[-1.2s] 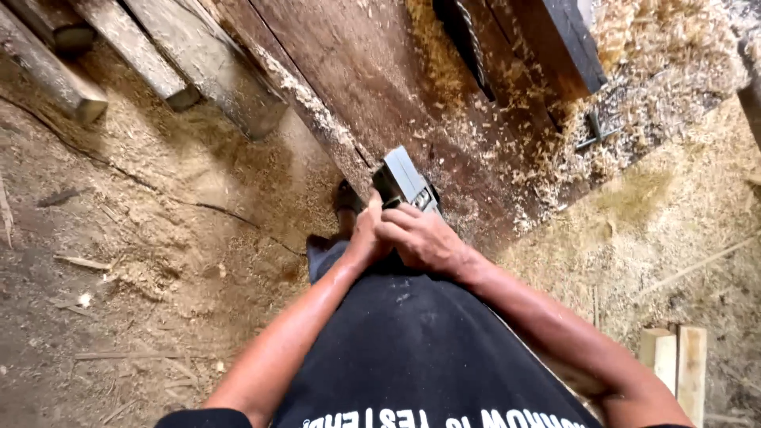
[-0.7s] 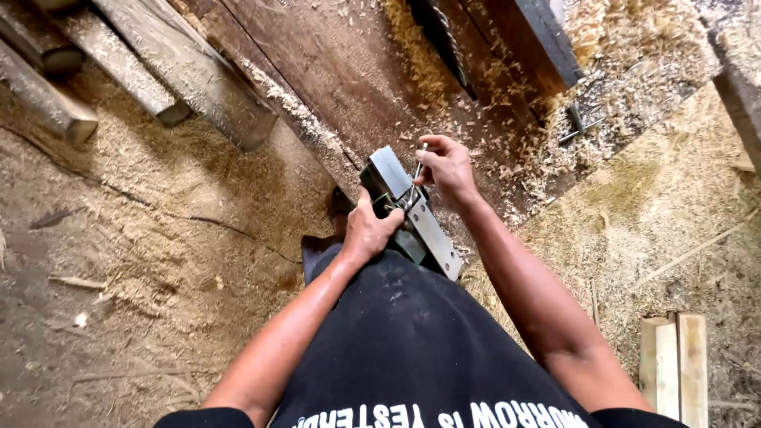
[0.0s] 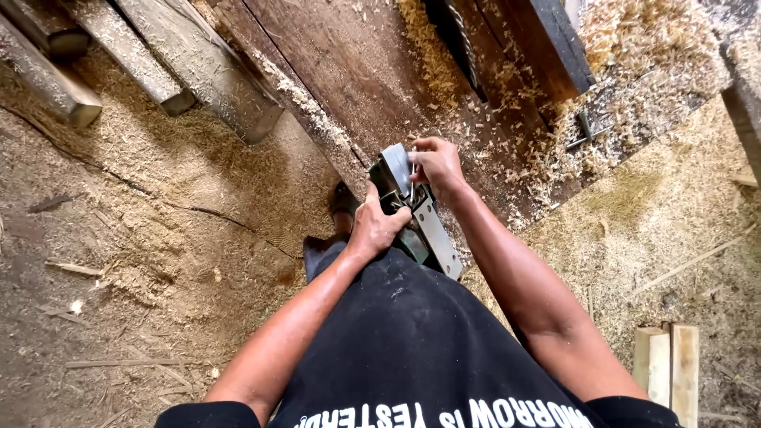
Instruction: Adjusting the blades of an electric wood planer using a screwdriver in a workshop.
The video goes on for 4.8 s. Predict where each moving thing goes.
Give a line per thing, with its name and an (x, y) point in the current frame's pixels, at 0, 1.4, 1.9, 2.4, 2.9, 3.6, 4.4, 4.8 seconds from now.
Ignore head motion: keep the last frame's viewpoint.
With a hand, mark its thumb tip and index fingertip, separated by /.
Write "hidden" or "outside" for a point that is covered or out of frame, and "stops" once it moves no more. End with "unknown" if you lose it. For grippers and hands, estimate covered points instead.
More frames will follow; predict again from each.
left hand: (406, 209)/(377, 177) (407, 209)/(377, 179) (406, 209)/(396, 185) (405, 209)/(374, 172) (406, 209)/(376, 173) (405, 208)/(377, 178) (408, 208)/(387, 173) (403, 204)/(376, 173)
right hand: (412, 156)/(411, 142) (415, 160)/(416, 150) (392, 187)/(385, 178) (421, 150)/(423, 139) (413, 150)/(419, 139) (415, 156)/(417, 145) (403, 192)/(398, 188) (427, 148)/(428, 140)

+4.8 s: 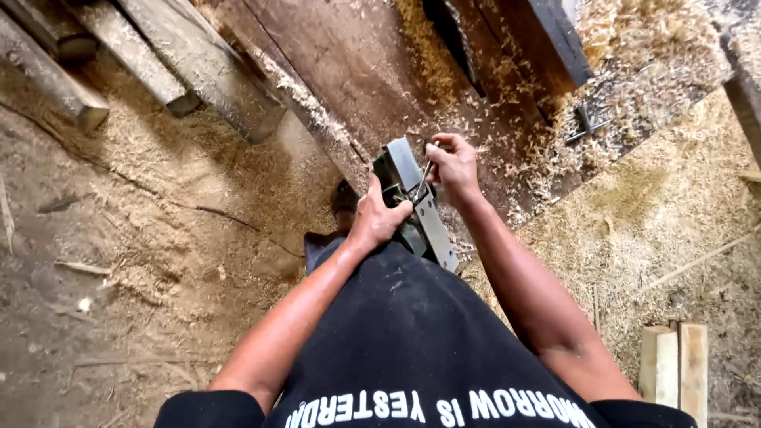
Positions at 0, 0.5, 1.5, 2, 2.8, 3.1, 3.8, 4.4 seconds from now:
thin metal screwdriver: (426, 171) (418, 177) (423, 170) (408, 172) (429, 166) (419, 176) (444, 155) (417, 178)
right hand: (430, 148)/(431, 140) (414, 153)/(416, 145) (425, 146)/(428, 137) (409, 147)/(412, 137) (433, 138)/(436, 131) (421, 151)/(422, 144) (434, 141)/(433, 136) (418, 155)/(420, 146)

